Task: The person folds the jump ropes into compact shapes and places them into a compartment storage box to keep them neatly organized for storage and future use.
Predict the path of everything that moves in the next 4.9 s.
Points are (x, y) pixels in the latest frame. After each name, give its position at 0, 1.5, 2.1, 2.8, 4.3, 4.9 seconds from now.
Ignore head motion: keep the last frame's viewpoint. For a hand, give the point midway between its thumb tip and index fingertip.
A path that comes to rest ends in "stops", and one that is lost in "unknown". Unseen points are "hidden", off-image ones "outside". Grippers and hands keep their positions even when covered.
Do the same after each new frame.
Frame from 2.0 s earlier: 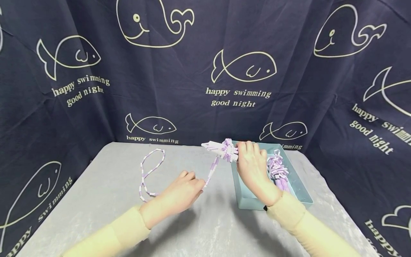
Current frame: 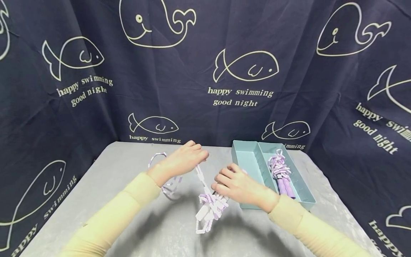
purple and white jump rope: (215, 204) (233, 156) (233, 144) (226, 150) (218, 191) (223, 187)
left hand: (206, 160) (202, 175) (207, 185) (214, 186) (198, 153) (196, 155)
right hand: (221, 185) (247, 156) (246, 147) (245, 148) (229, 175) (230, 172)

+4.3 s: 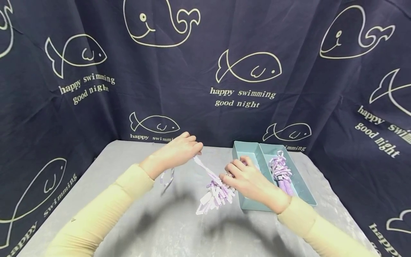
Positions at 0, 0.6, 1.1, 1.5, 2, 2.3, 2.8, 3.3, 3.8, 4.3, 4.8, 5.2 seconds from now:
purple and white jump rope: (220, 191) (226, 187) (232, 174) (234, 161) (238, 145) (238, 141) (230, 148) (225, 157) (220, 173) (220, 187) (226, 193) (229, 192)
left hand: (201, 154) (198, 155) (192, 162) (197, 172) (201, 182) (205, 186) (210, 187) (211, 173) (208, 159) (205, 151) (197, 150) (201, 160)
right hand: (231, 176) (233, 172) (243, 161) (249, 155) (254, 149) (252, 147) (247, 150) (243, 154) (238, 164) (234, 173) (237, 177) (234, 179)

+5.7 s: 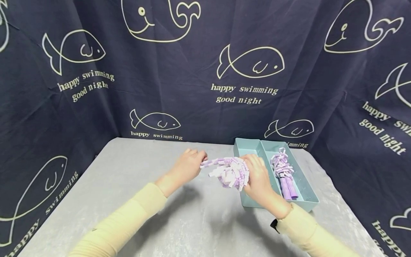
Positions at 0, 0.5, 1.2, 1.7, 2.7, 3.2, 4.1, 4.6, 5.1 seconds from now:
purple and white jump rope: (234, 173) (241, 153) (248, 145) (241, 145) (233, 168) (223, 183) (232, 176) stops
left hand: (209, 160) (210, 167) (213, 178) (223, 189) (230, 177) (222, 173) (226, 172) (226, 169) (223, 165)
right hand: (239, 168) (251, 158) (258, 150) (256, 152) (242, 160) (237, 168) (243, 164) (247, 164) (247, 162)

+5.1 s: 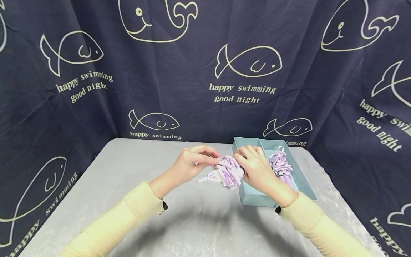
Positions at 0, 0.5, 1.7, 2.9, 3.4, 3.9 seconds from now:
left hand: (221, 164) (219, 163) (221, 162) (216, 160) (216, 161) (213, 159)

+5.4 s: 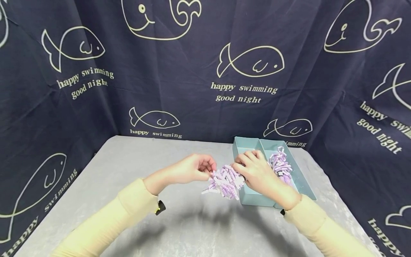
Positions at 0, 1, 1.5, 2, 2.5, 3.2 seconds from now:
purple and white jump rope: (229, 181) (229, 176) (236, 163) (245, 150) (253, 152) (252, 159)
left hand: (214, 175) (209, 163) (204, 152) (195, 158) (188, 163) (188, 169)
right hand: (243, 167) (245, 173) (249, 167) (255, 159) (261, 160) (259, 168)

